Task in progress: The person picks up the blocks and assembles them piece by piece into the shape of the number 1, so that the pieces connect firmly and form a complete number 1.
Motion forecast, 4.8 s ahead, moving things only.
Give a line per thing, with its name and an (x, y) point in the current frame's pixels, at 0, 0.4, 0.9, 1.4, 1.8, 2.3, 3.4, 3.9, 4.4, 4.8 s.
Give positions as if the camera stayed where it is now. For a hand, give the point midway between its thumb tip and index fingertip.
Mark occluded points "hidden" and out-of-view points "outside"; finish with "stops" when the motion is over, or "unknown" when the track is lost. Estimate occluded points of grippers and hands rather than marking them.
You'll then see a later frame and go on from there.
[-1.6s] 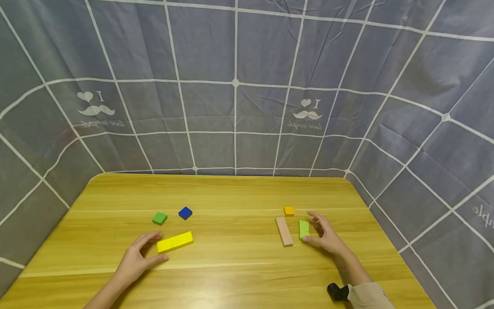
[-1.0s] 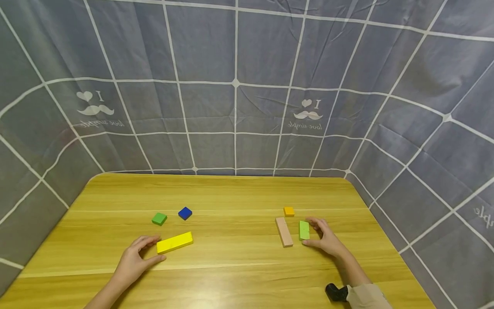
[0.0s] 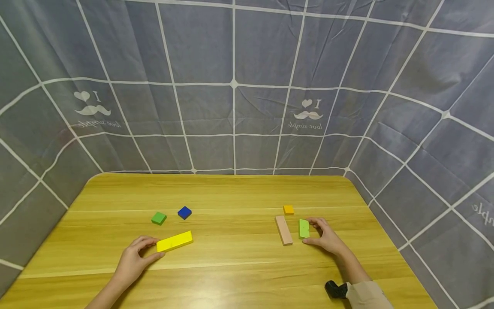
long yellow block: (174, 241) (173, 238) (199, 237) (223, 243) (234, 252) (240, 261) (242, 264) stops
left hand: (158, 249) (158, 247) (185, 245) (209, 249) (220, 257) (225, 265) (228, 269) stops

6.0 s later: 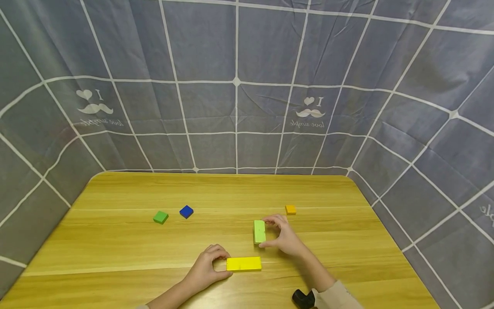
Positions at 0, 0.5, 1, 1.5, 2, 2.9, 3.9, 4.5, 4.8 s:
light green rectangular block: (259, 232) (250, 238) (246, 240) (244, 242) (244, 242) (244, 244) stops
right hand: (258, 233) (247, 239) (244, 242) (243, 244) (241, 243) (243, 240) (243, 243) (260, 223) (273, 219)

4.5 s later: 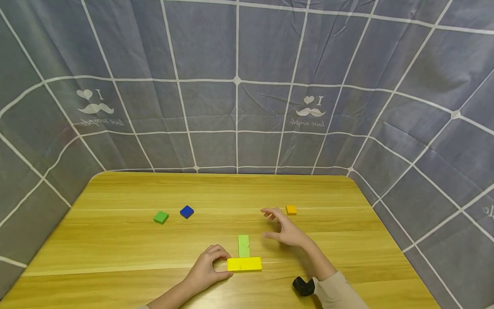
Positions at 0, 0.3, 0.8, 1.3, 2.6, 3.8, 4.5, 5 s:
long natural wood block: (286, 230) (286, 230) (286, 230) (286, 230) (286, 231) (263, 219) (247, 216) (244, 219)
right hand: (260, 223) (273, 219) (286, 223) (286, 228) (285, 231) (263, 219) (246, 216) (242, 219)

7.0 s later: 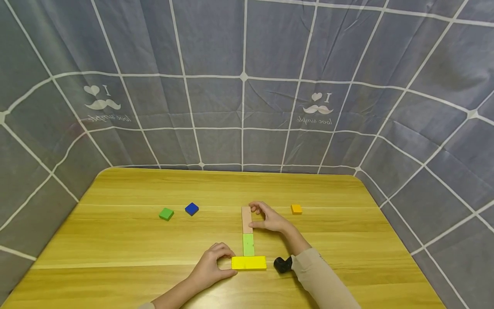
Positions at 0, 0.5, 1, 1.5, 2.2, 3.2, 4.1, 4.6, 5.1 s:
small orange square block: (296, 209) (296, 209) (296, 209) (296, 209) (297, 209) (297, 208) (280, 197) (265, 195) (254, 196)
right hand: (248, 215) (267, 206) (295, 204) (297, 209) (297, 209) (298, 209) (281, 198) (266, 194) (254, 196)

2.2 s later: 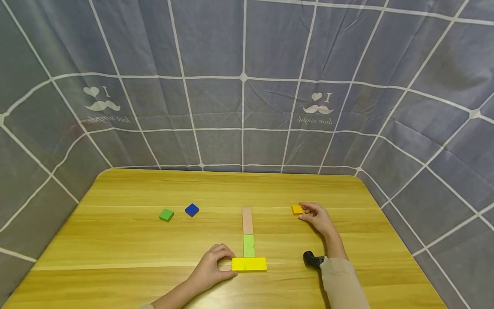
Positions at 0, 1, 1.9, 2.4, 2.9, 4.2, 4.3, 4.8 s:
small orange square block: (297, 209) (297, 209) (280, 198) (265, 196) (254, 197) (247, 200) stops
right hand: (297, 210) (298, 209) (281, 198) (266, 195) (254, 197) (247, 200) stops

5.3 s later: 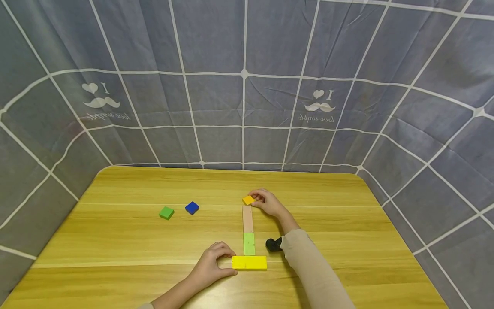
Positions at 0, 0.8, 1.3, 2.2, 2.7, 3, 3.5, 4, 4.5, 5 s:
left hand: (235, 266) (231, 256) (199, 229) (163, 214) (161, 213) (162, 214) (162, 215) (163, 216) (164, 215) (166, 212)

